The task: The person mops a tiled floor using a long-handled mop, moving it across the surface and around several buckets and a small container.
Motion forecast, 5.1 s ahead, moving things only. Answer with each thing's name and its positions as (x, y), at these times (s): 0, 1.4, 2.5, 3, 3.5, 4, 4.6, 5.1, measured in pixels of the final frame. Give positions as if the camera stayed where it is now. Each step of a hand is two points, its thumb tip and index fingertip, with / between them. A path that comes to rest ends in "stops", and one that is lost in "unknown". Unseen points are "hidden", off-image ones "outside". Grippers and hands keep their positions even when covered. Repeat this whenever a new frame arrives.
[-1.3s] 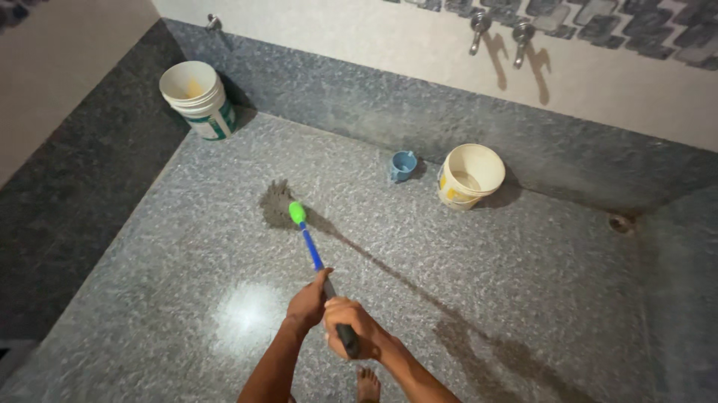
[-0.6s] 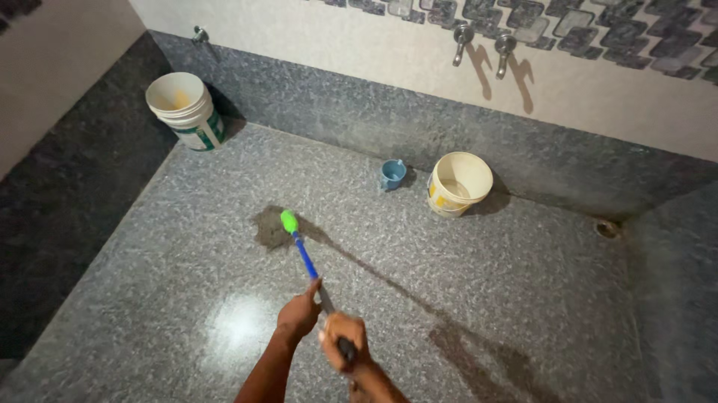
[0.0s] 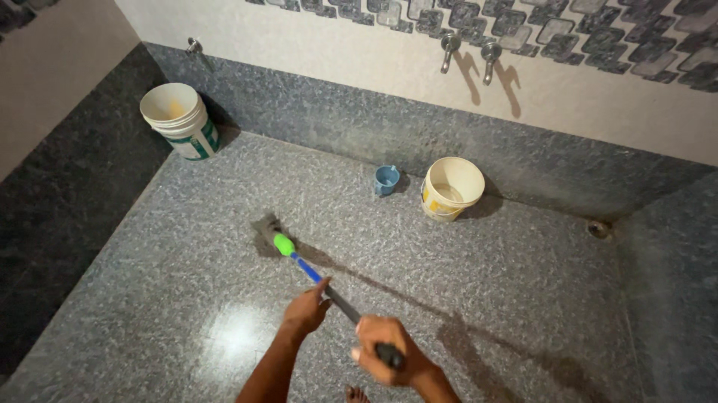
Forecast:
string mop with blue and grey handle and green connector: (315, 276) (304, 287) (221, 262) (199, 244) (186, 235) (200, 240) (206, 274) (237, 297)
left hand: (330, 304)/(326, 275) (323, 321)/(324, 292) (249, 290)/(250, 267) (227, 281)/(224, 253) (208, 258)/(209, 235) (228, 301)/(220, 273) (242, 337)/(238, 303) (266, 326)/(261, 300)
right hand: (358, 358)/(380, 358) (351, 347)/(371, 347) (237, 333)/(245, 325) (209, 315)/(218, 304) (180, 315)/(196, 305) (207, 305)/(221, 299) (241, 320)/(248, 323) (252, 359)/(267, 347)

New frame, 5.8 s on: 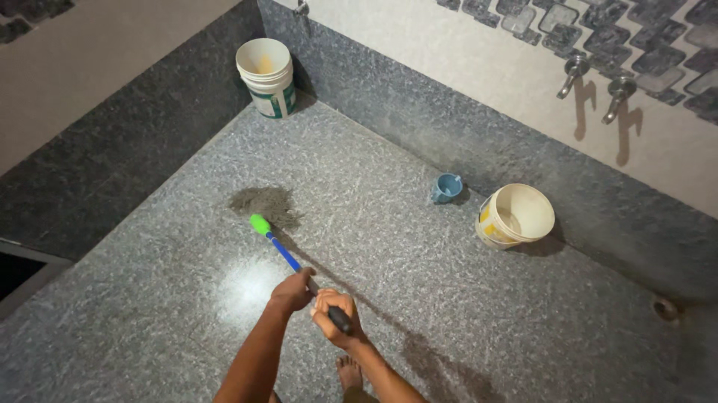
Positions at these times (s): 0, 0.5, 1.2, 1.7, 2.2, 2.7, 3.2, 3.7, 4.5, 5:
string mop with blue and grey handle and green connector: (293, 263) (340, 276) (359, 293) (326, 351) (341, 278) (320, 327) (339, 285) (291, 287) (341, 279) (290, 327)
left hand: (316, 291)/(314, 273) (350, 299)/(353, 272) (397, 303)/(388, 298) (362, 348)/(364, 341) (371, 300)/(370, 297) (355, 340)/(356, 332) (367, 308)/(372, 301) (318, 299)/(318, 298) (361, 299)/(363, 299) (314, 331)/(315, 325)
right hand: (315, 314)/(329, 318) (411, 264)/(423, 283) (463, 291)/(463, 303) (448, 327)/(454, 344) (461, 319)/(467, 337) (448, 342)/(457, 361) (459, 350)/(463, 363) (387, 306)/(395, 321) (436, 342)/(438, 355) (391, 333)/(398, 344)

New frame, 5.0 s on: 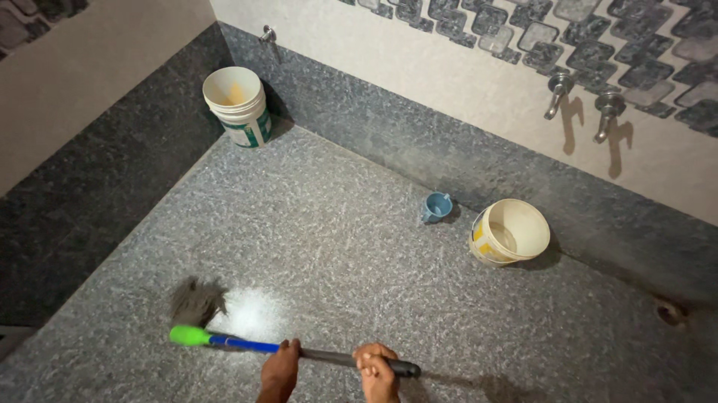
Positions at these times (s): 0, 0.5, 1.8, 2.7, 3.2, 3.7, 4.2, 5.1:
string mop with blue and grey handle and green connector: (266, 348) (329, 303) (323, 283) (228, 283) (270, 283) (246, 248) (213, 296) (208, 273)
left hand: (293, 351)/(296, 344) (349, 318)/(351, 314) (340, 302)/(343, 298) (266, 292)/(270, 286) (296, 305)/(300, 301) (262, 335)/(260, 313) (249, 319)/(255, 324) (178, 358)/(178, 349)
right hand: (369, 356)/(376, 369) (438, 355)/(444, 368) (384, 349)/(395, 362) (307, 318)/(312, 325) (285, 363)/(301, 367) (251, 300)/(264, 299) (205, 382)/(212, 371) (212, 290)/(208, 300)

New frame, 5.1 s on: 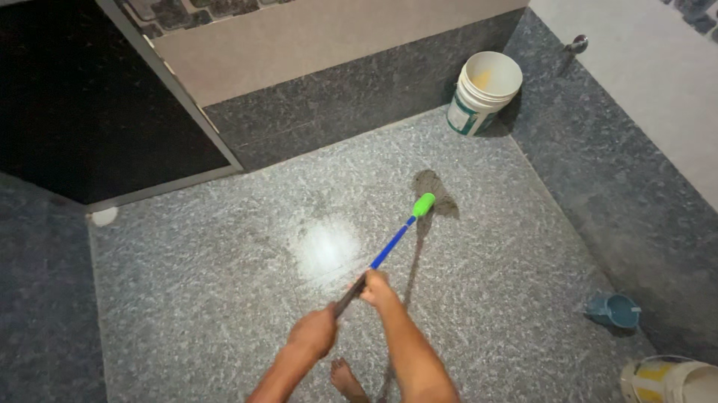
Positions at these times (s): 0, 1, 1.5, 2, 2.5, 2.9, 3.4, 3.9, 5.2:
string mop with blue and grey handle and green connector: (380, 257) (368, 239) (315, 242) (358, 229) (296, 285) (338, 229) (311, 268) (359, 211) (345, 246)
left hand: (333, 322)/(333, 311) (304, 282)/(300, 271) (231, 285)/(227, 273) (312, 271)/(313, 275) (209, 384)/(211, 363) (291, 292)/(296, 284) (237, 375)/(243, 349) (332, 275)/(337, 264) (297, 353)/(311, 322)
right hand: (364, 266)/(356, 272) (351, 241)/(346, 242) (285, 241)/(287, 241) (343, 228)/(341, 231) (277, 296)/(277, 298) (328, 236)/(326, 240) (288, 286)/(291, 282) (351, 219)/(348, 221) (327, 273)/(327, 270)

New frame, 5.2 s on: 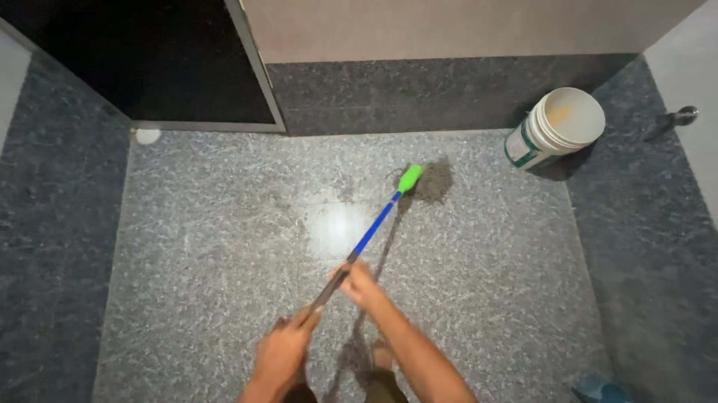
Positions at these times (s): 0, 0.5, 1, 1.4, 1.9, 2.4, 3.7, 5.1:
string mop with blue and grey handle and green connector: (363, 242) (333, 232) (342, 204) (355, 214) (385, 219) (408, 237) (490, 230) (459, 252)
left hand: (298, 337)/(317, 309) (261, 308)/(275, 289) (280, 243)/(279, 242) (285, 234)/(290, 224) (305, 253)/(316, 249) (323, 239)/(334, 232) (453, 206)/(454, 209) (404, 181)/(410, 184)
right hand: (340, 264)/(340, 261) (315, 243)/(312, 246) (337, 209)/(333, 210) (346, 216)/(340, 216) (368, 228)/(368, 228) (381, 236)/(381, 235) (473, 238)/(463, 226) (444, 255)/(442, 260)

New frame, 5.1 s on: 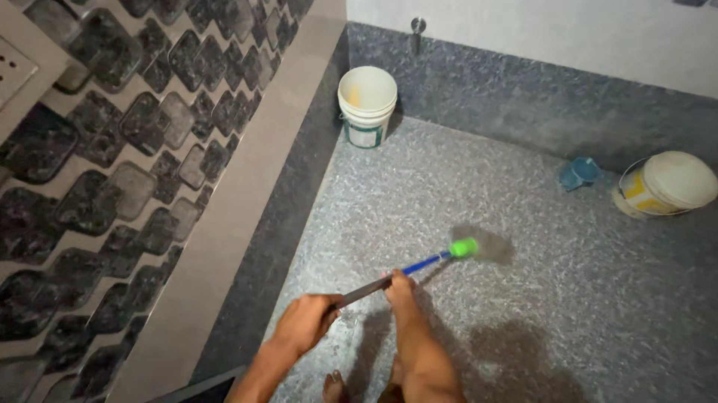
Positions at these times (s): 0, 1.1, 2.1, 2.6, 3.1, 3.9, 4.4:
string mop with blue and grey handle and green connector: (412, 269) (463, 311) (468, 307) (455, 308) (453, 304) (444, 289) (444, 284)
left hand: (336, 314)/(341, 306) (384, 344)/(389, 333) (394, 327)/(398, 310) outside/(398, 378) (389, 294)/(373, 274) (384, 308)/(382, 290) (393, 197)/(383, 188)
right hand: (395, 264)/(397, 267) (431, 294)/(431, 296) (431, 287)/(433, 287) (424, 304)/(424, 304) (424, 287)/(426, 287) (424, 283)/(425, 284) (422, 256)/(427, 258)

